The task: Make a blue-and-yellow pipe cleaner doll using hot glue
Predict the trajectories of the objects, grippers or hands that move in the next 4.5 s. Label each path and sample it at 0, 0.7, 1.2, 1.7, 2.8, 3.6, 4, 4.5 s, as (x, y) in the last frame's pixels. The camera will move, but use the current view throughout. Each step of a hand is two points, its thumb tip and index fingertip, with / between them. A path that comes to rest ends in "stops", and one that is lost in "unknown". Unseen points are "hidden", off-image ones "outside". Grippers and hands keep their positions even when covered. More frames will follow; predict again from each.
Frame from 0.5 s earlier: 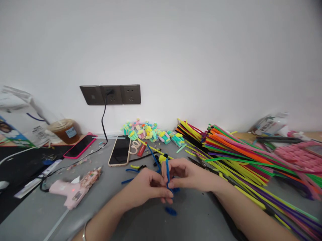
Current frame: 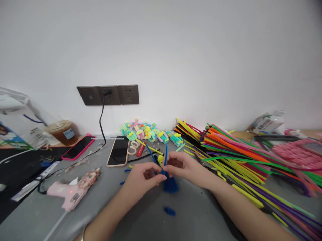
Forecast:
short blue pipe cleaner: (166, 164) (167, 161) (166, 169) (164, 165) (165, 167) (168, 171) (167, 169) (167, 173)
left hand: (167, 177)/(164, 179) (161, 168)/(161, 173) (161, 162)/(162, 171) (162, 163)/(161, 174) (161, 164)/(161, 174) (169, 176)/(165, 185) (167, 169)/(164, 179) (171, 180)/(168, 189)
right hand: (161, 173)/(164, 172) (160, 165)/(164, 163) (164, 166)/(162, 169) (163, 165)/(161, 167) (165, 165)/(165, 168) (167, 173)/(166, 174) (167, 170)/(167, 173) (166, 177)/(167, 176)

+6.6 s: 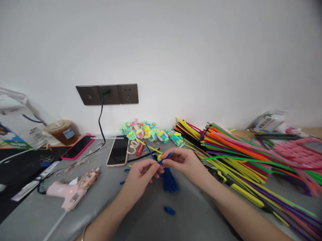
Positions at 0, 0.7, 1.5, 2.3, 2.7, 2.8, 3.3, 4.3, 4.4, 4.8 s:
short blue pipe cleaner: (163, 161) (163, 163) (160, 172) (161, 172) (164, 177) (164, 179) (161, 167) (158, 164) (158, 163) (165, 187)
short blue pipe cleaner: (127, 170) (127, 170) (127, 170) (127, 170) (127, 170) (127, 170) (127, 170) (141, 159) (143, 158) (148, 154)
left hand: (161, 164)/(164, 171) (161, 166)/(165, 171) (158, 162)/(160, 166) (163, 165)/(159, 177) (169, 179)/(168, 187) (170, 182)/(169, 189) (163, 170)/(164, 174) (158, 166)/(160, 168) (155, 163)/(156, 165) (146, 156)/(150, 157)
right hand: (160, 161)/(161, 159) (160, 163)/(161, 163) (163, 167)/(160, 171) (166, 166)/(163, 173) (165, 173)/(166, 176) (164, 175)/(166, 176) (160, 164)/(160, 160) (158, 164)/(159, 166) (159, 163)/(158, 164) (159, 175)/(159, 176)

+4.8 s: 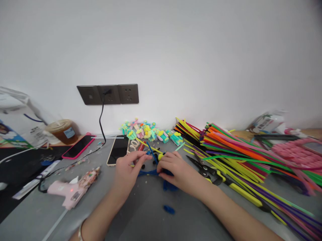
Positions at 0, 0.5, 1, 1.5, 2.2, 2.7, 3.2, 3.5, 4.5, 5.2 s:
short blue pipe cleaner: (148, 153) (151, 163) (177, 138) (183, 136) (186, 146) (181, 157) (182, 159) (182, 159) (178, 159) (169, 144)
left hand: (146, 155)/(150, 157) (143, 154)/(145, 154) (153, 164)/(156, 163) (156, 164)/(159, 161) (157, 163)/(156, 163) (160, 166)/(159, 166) (160, 168)/(159, 165) (158, 163)/(157, 163) (159, 166)/(156, 164) (142, 150)/(143, 152)
right hand: (159, 174)/(159, 175) (162, 165)/(154, 164) (163, 154)/(164, 153) (166, 149)/(164, 154) (173, 144)/(165, 153) (160, 159)/(169, 163) (158, 161)/(168, 166) (161, 160)/(164, 164) (163, 163)/(166, 163) (167, 148)/(170, 159)

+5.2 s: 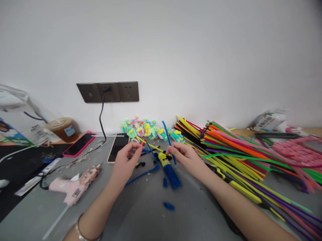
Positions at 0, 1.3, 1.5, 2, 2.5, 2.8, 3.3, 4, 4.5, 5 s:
short blue pipe cleaner: (169, 142) (160, 142) (164, 144) (174, 156) (160, 158) (160, 163) (169, 151) (170, 151) (171, 154) (174, 156)
left hand: (142, 147)/(143, 150) (153, 161)/(155, 163) (157, 164)/(159, 165) (158, 158)/(155, 163) (170, 179)/(162, 187) (169, 186)/(161, 194) (164, 168)/(160, 177) (156, 164)/(159, 171) (157, 165)/(159, 172) (157, 162)/(160, 166)
right hand: (167, 145)/(170, 157) (160, 153)/(157, 148) (166, 149)/(160, 157) (161, 157)/(163, 160) (160, 165)/(163, 167) (160, 172)/(162, 170) (162, 158)/(164, 156) (162, 155)/(165, 154) (159, 160)/(164, 157) (160, 159)/(170, 157)

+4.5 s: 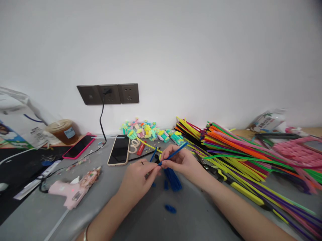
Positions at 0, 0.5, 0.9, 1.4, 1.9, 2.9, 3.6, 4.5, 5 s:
short blue pipe cleaner: (172, 155) (175, 157) (172, 160) (171, 162) (171, 161) (169, 164) (165, 157) (164, 174) (167, 169)
left hand: (158, 167)/(161, 174) (158, 164)/(162, 168) (163, 167)/(162, 163) (160, 165)/(162, 166) (157, 158)/(156, 165) (169, 176)/(165, 183) (162, 169)/(163, 174) (158, 159)/(157, 167) (161, 163)/(157, 170)
right hand: (161, 162)/(166, 159) (162, 161)/(171, 159) (163, 162)/(166, 158) (160, 164)/(164, 163) (160, 164)/(162, 159) (164, 170)/(166, 166) (161, 162)/(167, 161) (163, 167)/(158, 171) (164, 168)/(163, 170)

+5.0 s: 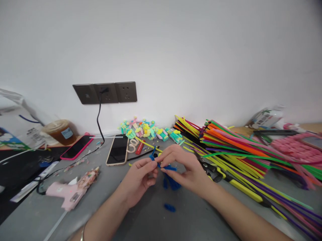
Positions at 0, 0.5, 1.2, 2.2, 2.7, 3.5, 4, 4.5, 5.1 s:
short blue pipe cleaner: (165, 167) (164, 171) (163, 171) (163, 166) (161, 164) (162, 164) (160, 157) (159, 167) (159, 168)
left hand: (159, 162)/(155, 169) (158, 162)/(155, 169) (165, 180)/(161, 184) (163, 173)/(162, 184) (160, 169)/(162, 180) (158, 169)/(162, 179) (159, 159)/(160, 165) (159, 161)/(158, 170) (166, 173)/(161, 180)
right hand: (162, 167)/(161, 169) (161, 170)/(161, 173) (162, 177)/(164, 177) (160, 170)/(163, 165) (160, 166)/(163, 162) (163, 164)/(168, 162) (166, 160)/(171, 168) (163, 170)/(161, 174) (164, 174)/(164, 175)

